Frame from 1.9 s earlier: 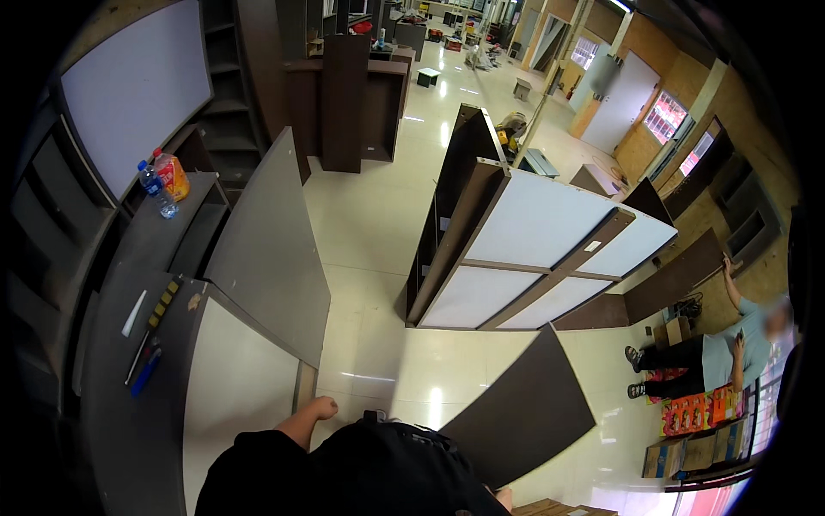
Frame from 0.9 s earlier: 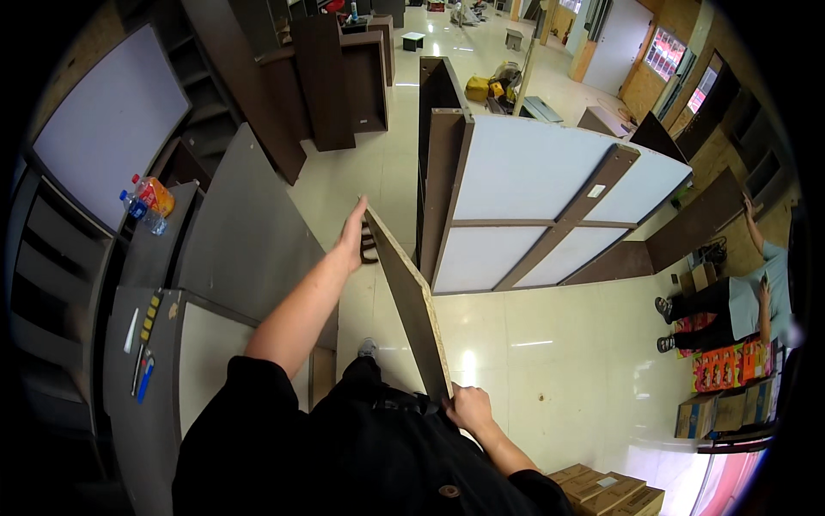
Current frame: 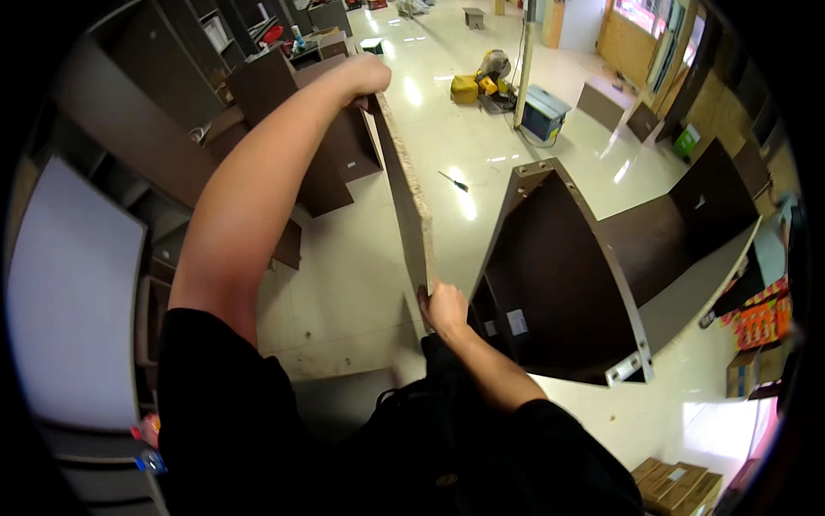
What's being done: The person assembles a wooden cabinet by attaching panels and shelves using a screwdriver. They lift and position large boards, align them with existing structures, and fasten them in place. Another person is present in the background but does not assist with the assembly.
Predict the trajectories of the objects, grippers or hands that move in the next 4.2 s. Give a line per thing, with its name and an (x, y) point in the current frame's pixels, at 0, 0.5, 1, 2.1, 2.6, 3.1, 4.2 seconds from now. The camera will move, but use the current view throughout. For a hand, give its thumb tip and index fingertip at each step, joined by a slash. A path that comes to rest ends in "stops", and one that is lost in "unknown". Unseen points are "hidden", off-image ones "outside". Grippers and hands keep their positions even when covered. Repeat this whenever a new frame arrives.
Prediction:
board with one white and one brown face: (407, 206) (376, 128) (370, 87) (357, 84) (507, 62) stops
long brown grooved panel with metal pins: (290, 135) (290, 135) (290, 135) (290, 135) (290, 135) (278, 143) (320, 173)
left hand: (377, 81)/(377, 93) (371, 47)/(366, 52) (359, 35)/(362, 33) (332, 27)/(333, 22) (274, 42)/(272, 42) (262, 78)/(257, 73) (347, 46)/(350, 42)
right hand: (423, 293)/(429, 278) (395, 183)/(400, 169) (388, 123)/(390, 117) (364, 106)/(366, 94) (383, 119)/(390, 112) (435, 167)/(440, 173) (397, 175)/(400, 168)

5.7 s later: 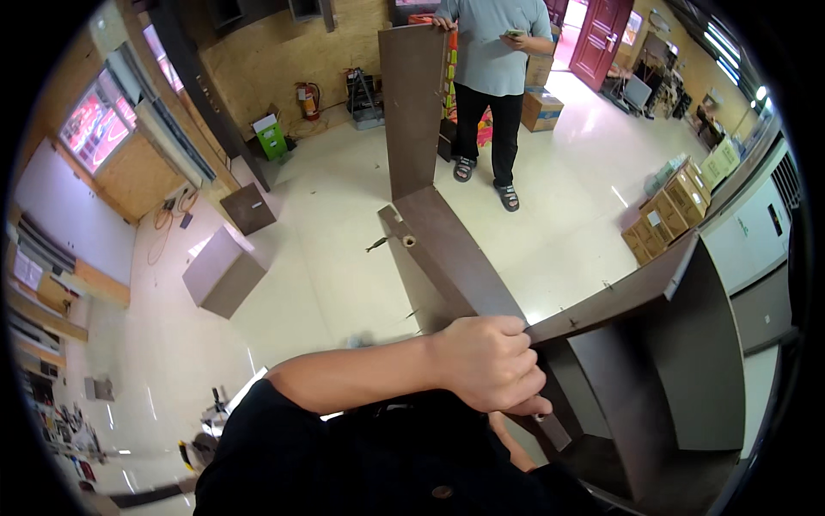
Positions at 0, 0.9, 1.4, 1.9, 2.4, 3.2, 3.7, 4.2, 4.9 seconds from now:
long brown grooved panel with metal pins: (445, 290) (436, 211) (408, 210) (357, 187) (369, 170) (406, 192) (363, 167) (311, 170) (316, 185)
left hand: (542, 399)/(503, 375) (435, 191)/(424, 176) (422, 161)/(455, 143) (351, 115)/(369, 107) (376, 110)/(401, 94) (478, 109)/(471, 109) (385, 108)/(395, 90) (290, 124)/(307, 111) (286, 125)/(296, 124)
right hand: (479, 401)/(484, 396) (383, 298)/(397, 303) (362, 285)/(379, 281) (374, 315)/(375, 316) (353, 330)/(355, 330) (301, 339)/(310, 337) (323, 315)/(327, 313) (325, 314)/(327, 312) (315, 326)/(315, 330)

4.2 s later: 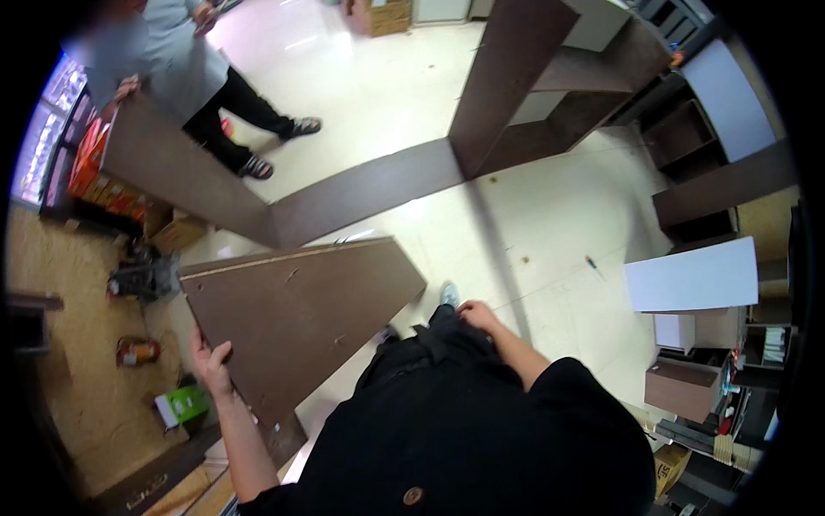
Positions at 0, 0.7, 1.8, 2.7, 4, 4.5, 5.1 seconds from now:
long brown grooved panel with metal pins: (297, 316) (296, 321) (388, 208) (320, 266) (298, 148) (346, 110) (278, 111)
small grey and black electric screwdriver: hidden hidden hidden (417, 323) (385, 211) (399, 169) (427, 176)
left hand: (225, 343)/(201, 313) (207, 360)/(202, 344) (449, 153)/(385, 126) (295, 263)/(285, 248) (75, 252)/(86, 268) (103, 202)/(100, 223) (106, 157)/(113, 179)
right hand: (464, 314)/(459, 312) (483, 321)/(483, 324) (477, 277)/(479, 266) (405, 297)/(407, 310) (388, 180)/(385, 185) (404, 142)/(403, 145) (430, 146)/(417, 149)

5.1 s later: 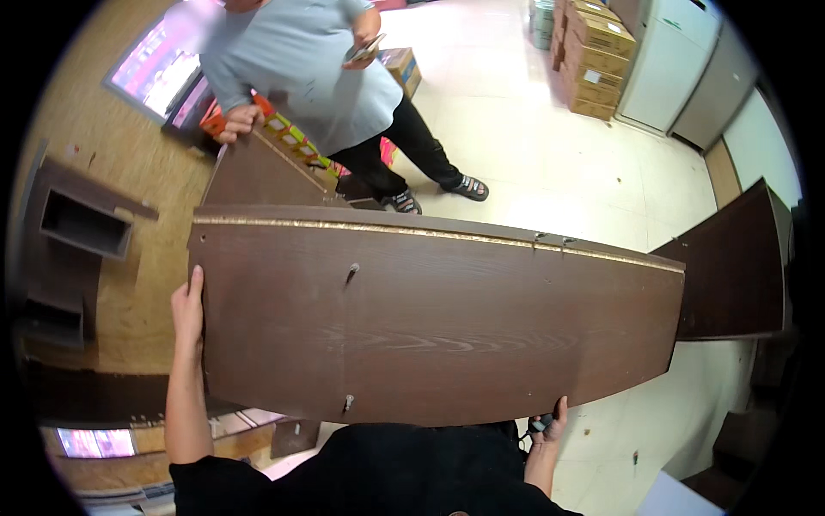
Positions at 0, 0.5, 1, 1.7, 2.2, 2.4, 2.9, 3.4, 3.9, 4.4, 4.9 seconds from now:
long brown grooved panel with metal pins: (432, 316) (458, 330) (454, 335) (491, 337) (491, 330) (510, 323) (528, 313) (544, 298) (561, 296) (552, 286) (559, 284)
small grey and black electric screwdriver: (541, 426) (540, 425) (548, 427) (545, 422) (543, 434) (550, 424) (561, 399) (559, 384) (547, 376) (531, 370) (536, 364)
left hand: (197, 270)/(208, 287) (245, 282)/(245, 302) (271, 319)/(265, 325) (391, 371)/(400, 358) (358, 397)/(363, 373) (359, 390)/(366, 369) (368, 384)/(372, 360) (363, 374)/(365, 353) (366, 357)/(365, 344) (355, 343)/(355, 328) (359, 336)/(359, 324)
right hand: (564, 395)/(553, 386) (559, 398)/(551, 392) (562, 403)/(557, 398) (555, 399)/(552, 402) (558, 415)/(548, 405) (561, 405)/(551, 397) (567, 380)/(559, 373) (566, 361)/(556, 354) (553, 351)/(545, 349) (539, 345)/(525, 346) (545, 339)/(534, 336)

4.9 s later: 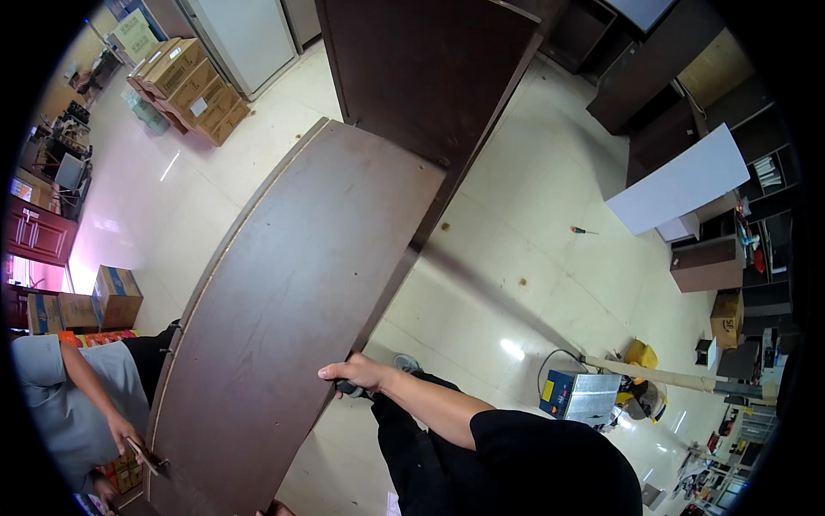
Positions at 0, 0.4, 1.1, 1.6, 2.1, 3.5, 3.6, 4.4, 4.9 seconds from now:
long brown grooved panel with metal pins: (290, 307) (288, 307) (292, 304) (291, 319) (289, 297) (317, 282) (318, 282) (324, 290) (330, 286)
small grey and black electric screwdriver: (349, 388) (347, 390) (351, 384) (352, 388) (446, 237) (463, 218) (464, 217) (454, 238) (455, 231)
left hand: (257, 511)/(249, 504) (252, 513)/(245, 503) (256, 509)/(247, 498) (255, 508)/(249, 494) (256, 503)/(247, 490) outside/(242, 510) outside/(243, 510) outside outside
right hand: (321, 371)/(319, 374) (321, 374)/(316, 373) (327, 369)/(323, 366) (328, 369)/(324, 368) (455, 194)/(430, 203) (459, 184)/(446, 186) (460, 184)/(446, 187) (446, 204)/(434, 206) (447, 205)/(434, 207)

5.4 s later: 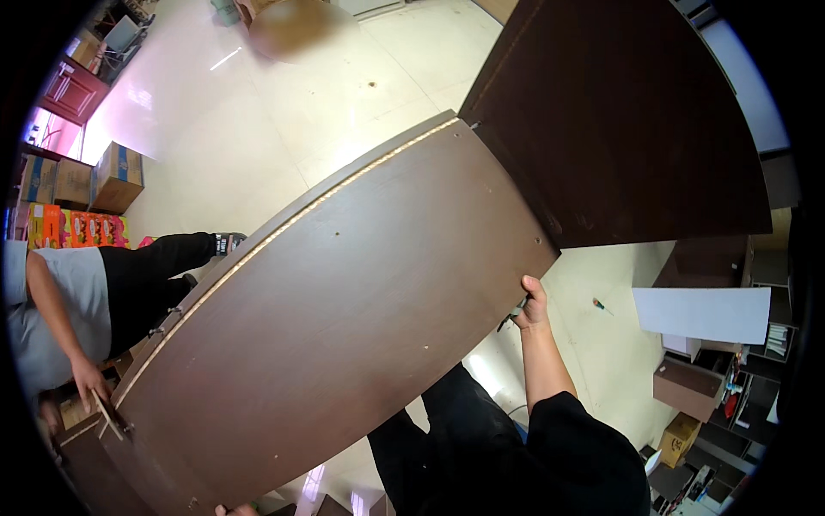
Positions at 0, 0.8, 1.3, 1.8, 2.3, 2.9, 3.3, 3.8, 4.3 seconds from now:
long brown grooved panel with metal pins: (346, 316) (240, 379) (217, 410) (191, 425) (188, 426) (180, 431) (185, 431) stops
small grey and black electric screwdriver: (513, 315) (543, 292) (228, 446) (112, 367) (115, 373) (118, 357) (119, 348) hidden hidden
left hand: (224, 504)/(213, 491) (233, 475)/(221, 448) (250, 456)/(240, 438) (255, 447)/(249, 435) (248, 457)/(246, 435) (176, 468)/(175, 455) stops
right hand: (527, 277)/(509, 265) (562, 254)/(541, 249) (216, 447)/(225, 435) (107, 389)/(114, 375) (115, 386)/(126, 381) (120, 371)/(131, 366) (120, 364)/(125, 351) (114, 352)/(121, 340) (110, 350)/(118, 339)

